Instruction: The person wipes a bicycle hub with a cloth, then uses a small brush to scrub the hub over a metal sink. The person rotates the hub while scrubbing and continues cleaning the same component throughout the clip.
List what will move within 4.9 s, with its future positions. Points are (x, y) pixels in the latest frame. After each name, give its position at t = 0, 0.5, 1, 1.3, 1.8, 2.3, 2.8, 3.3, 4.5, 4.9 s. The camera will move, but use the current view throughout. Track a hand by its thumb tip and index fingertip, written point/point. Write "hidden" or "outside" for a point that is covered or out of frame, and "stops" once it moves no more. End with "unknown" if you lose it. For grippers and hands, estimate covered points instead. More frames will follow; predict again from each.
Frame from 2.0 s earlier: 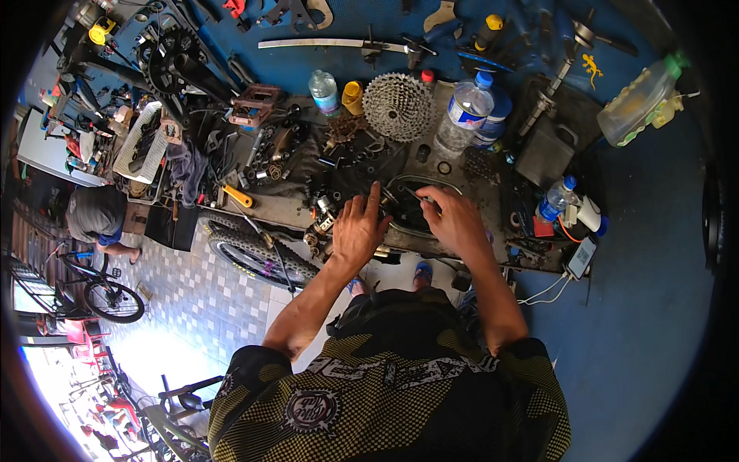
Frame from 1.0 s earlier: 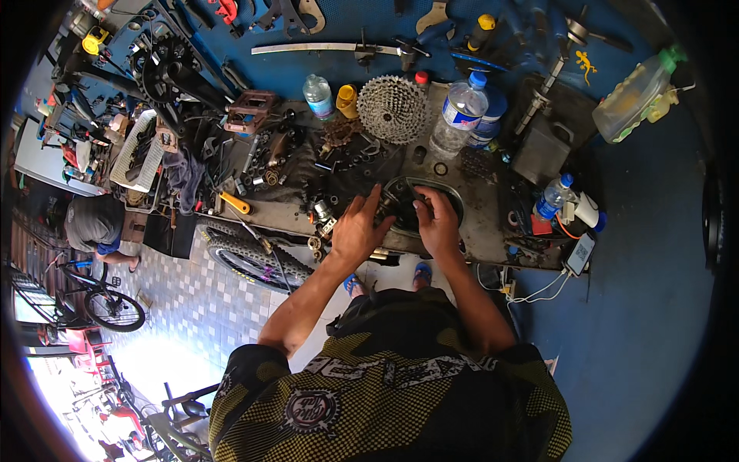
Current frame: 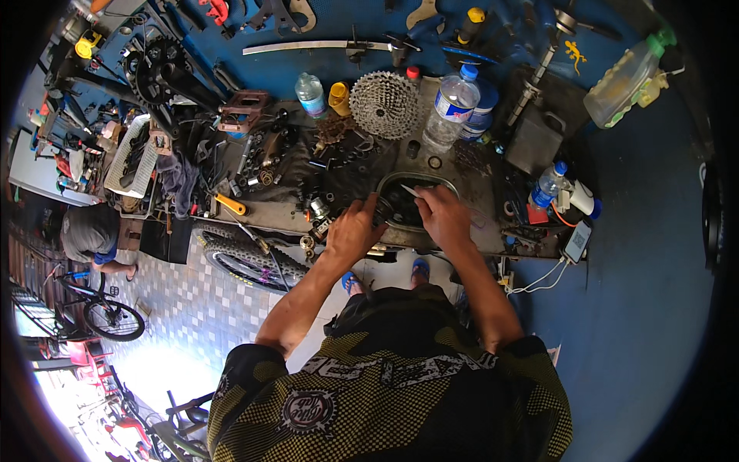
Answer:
metal bicycle shock absorber with coil spring: (346, 222) (349, 223) (362, 249) (384, 260) (377, 258) (391, 252) (389, 244) (385, 246) (364, 233) (365, 232)
yellow-handled paintbrush: hidden (440, 210) (440, 210) (440, 210) (443, 198) (454, 201) (453, 195) (443, 201) stops
white and purple toothbrush: (420, 198) (477, 231) hidden hidden hidden hidden hidden (493, 235) stops
left hand: (383, 229)/(373, 193) (382, 229)/(374, 199) (385, 224)/(370, 211) (394, 238)/(386, 225) (368, 229)/(382, 231) (395, 226)/(396, 229) (405, 227)/(402, 225) (402, 228)/(399, 227) (389, 231)/(373, 204) (384, 235)/(377, 203)
right hand: (421, 202)/(419, 191) (442, 213)/(444, 207) (469, 209)/(471, 199) (455, 226)/(460, 207) (458, 198)/(453, 195) (469, 200)/(465, 199) (437, 192)/(442, 193) (435, 193)/(433, 203) stops

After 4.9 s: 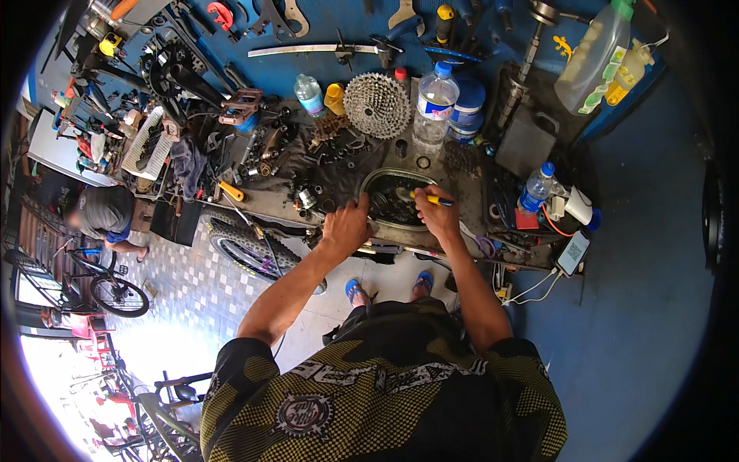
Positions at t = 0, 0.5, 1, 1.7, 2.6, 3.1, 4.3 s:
metal bicycle shock absorber with coil spring: (346, 224) (340, 210) (338, 205) (338, 205) (364, 233) (374, 241) (368, 245)
yellow-handled paintbrush: (425, 198) (431, 208) (419, 195) (413, 196) (438, 214) (428, 201) (429, 217)
left hand: (365, 228)/(361, 197) (353, 215)/(364, 191) (355, 210)/(369, 189) (355, 214)/(370, 194) (371, 207)/(383, 211) (384, 221)/(387, 221) (366, 220)/(391, 223)
right hand: (414, 188)/(415, 200) (422, 203)/(429, 203) (405, 190)/(413, 197) (402, 191)/(410, 196) (427, 209)/(434, 211) (417, 194)/(423, 200) (418, 211)/(423, 213)

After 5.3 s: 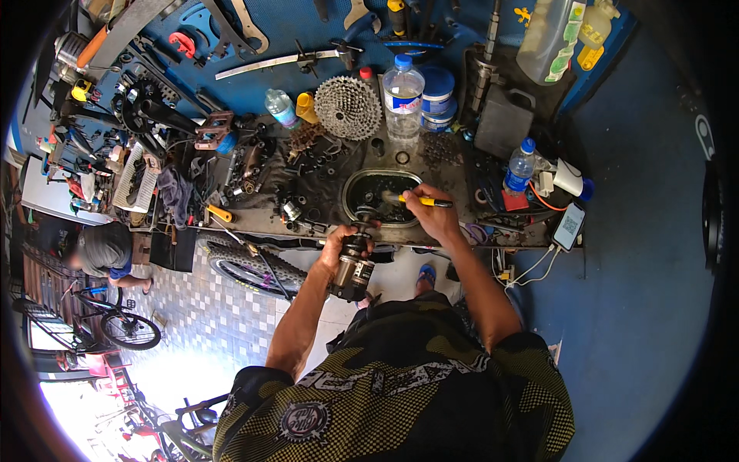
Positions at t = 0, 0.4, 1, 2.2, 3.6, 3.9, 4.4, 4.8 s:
metal bicycle shock absorber with coil spring: (357, 251) (361, 247) (360, 251) (355, 246) (352, 246) (352, 244) (349, 243) (340, 240)
yellow-handled paintbrush: (417, 200) (406, 208) (409, 209) (408, 208) (413, 197) (405, 204) (399, 200) (399, 200)
left hand: (354, 227)/(378, 224) (360, 225)/(376, 222) (370, 233)/(361, 220) (373, 234)/(355, 223) (367, 230)/(354, 220) (359, 225)/(358, 220) (362, 230)/(357, 223) (362, 234)/(350, 221)
right hand: (404, 201)/(411, 204) (397, 207)/(402, 206) (395, 206)/(402, 205) (393, 202)/(397, 206) (392, 192)/(401, 199) (409, 204)/(400, 195) (398, 210)/(374, 194) (387, 230)/(376, 203)

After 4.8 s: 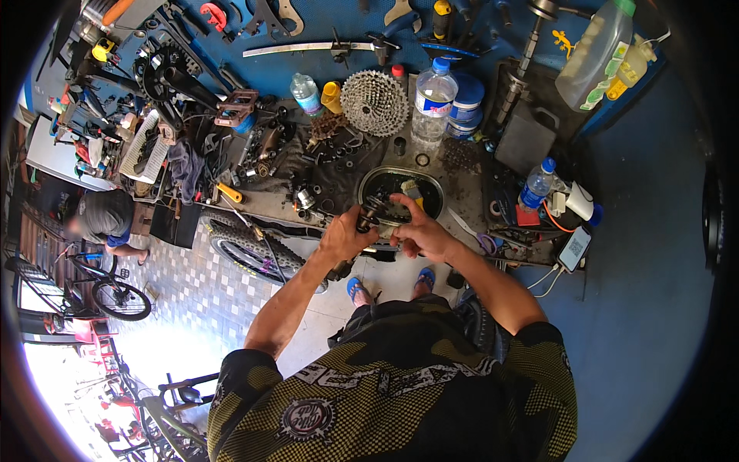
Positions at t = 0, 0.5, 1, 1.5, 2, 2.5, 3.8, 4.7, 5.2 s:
metal bicycle shock absorber with coil spring: (351, 234) (354, 233) (354, 234) (352, 233) (352, 232) (353, 234) (355, 243) (366, 238) (368, 235)
yellow-handled paintbrush: (416, 201) (416, 201) (416, 201) (416, 201) (416, 201) (416, 201) (416, 205) (429, 184) (421, 189)
left hand: (374, 231)/(363, 216) (376, 233)/(364, 217) (373, 233)/(361, 214) (374, 236)/(361, 218) (373, 233)/(360, 214) (374, 235)/(361, 216) (370, 226)/(371, 219) (382, 221)/(377, 217) (384, 219)/(369, 208)
right hand: (400, 230)/(392, 201) (398, 235)/(393, 205) (400, 238)/(395, 204) (400, 242)/(395, 206) (405, 238)/(397, 200) (397, 235)/(395, 204) (411, 223)/(422, 195) (414, 178)/(423, 184) (415, 184)/(418, 192)

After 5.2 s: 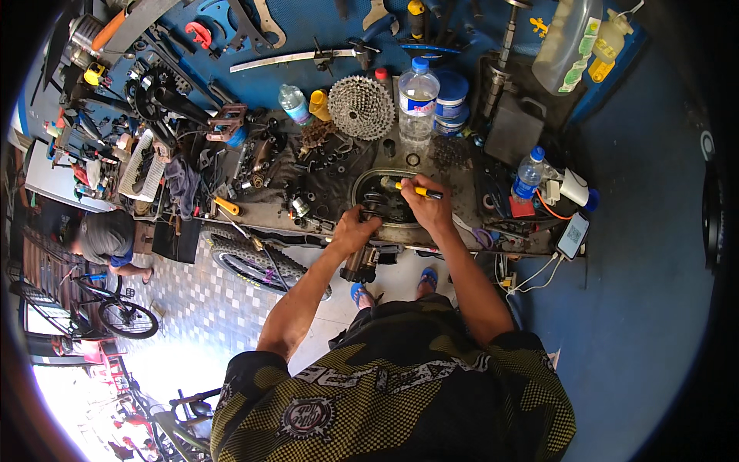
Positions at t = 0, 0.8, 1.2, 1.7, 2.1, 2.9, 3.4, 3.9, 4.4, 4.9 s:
yellow-handled paintbrush: (412, 188) (417, 193) (436, 209) (415, 201) (414, 206) (416, 204) (420, 204) (418, 202) (430, 202) (418, 198)
left hand: (379, 220)/(363, 211) (373, 222)/(368, 215) (375, 226)/(374, 223) (374, 229)/(374, 229) (372, 228)/(373, 229) (369, 230)/(372, 236) (375, 232)/(369, 229) (376, 233)/(363, 223) stops
right hand: (406, 184)/(410, 192) (408, 189)/(414, 193) (426, 207)/(432, 206) (404, 199)/(408, 198) (404, 208)/(405, 202) (407, 205)/(409, 197) (410, 198)/(416, 205) (407, 196)/(416, 203) (422, 199)/(429, 203) (405, 193)/(411, 201)

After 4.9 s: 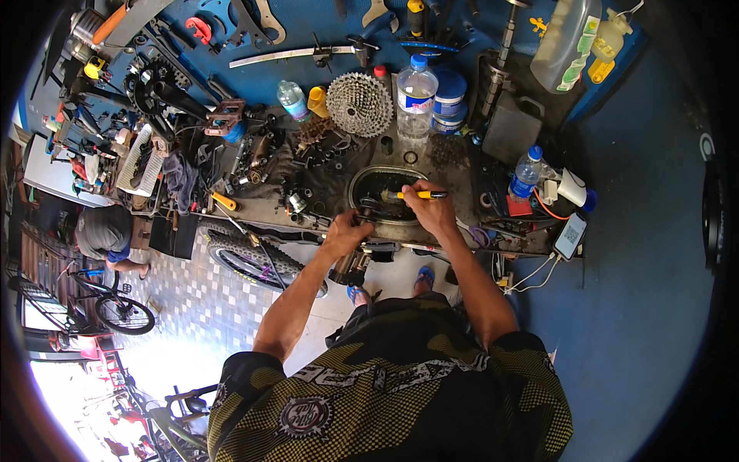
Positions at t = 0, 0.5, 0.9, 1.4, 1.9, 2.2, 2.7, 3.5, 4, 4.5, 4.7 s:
metal bicycle shock absorber with coil spring: (353, 240) (353, 242) (355, 248) (354, 249) (355, 249) (357, 243) (361, 235) (361, 246) (336, 222) (337, 217) (338, 216)
yellow-handled paintbrush: (415, 195) (408, 199) (413, 201) (414, 201) (414, 201) (422, 203) (437, 206) (431, 201) (420, 201) (415, 196) (414, 197)
left hand: (371, 225)/(362, 219) (370, 228)/(361, 222) (368, 225)/(371, 226) (365, 226)/(369, 230) (368, 227)/(371, 230) (358, 219)/(367, 226) (340, 203)/(370, 203) (377, 231)/(373, 212) (358, 227)/(346, 203) (354, 217)/(349, 200) (356, 220)/(349, 202)
right hand: (402, 190)/(408, 198) (397, 195)/(407, 198) (401, 198)/(405, 197) (402, 198)/(406, 195) (403, 198)/(407, 196) (412, 199)/(417, 201) (429, 199)/(431, 206) (424, 193)/(424, 200) (411, 196)/(417, 197) (403, 189)/(409, 198) (402, 191)/(408, 199)

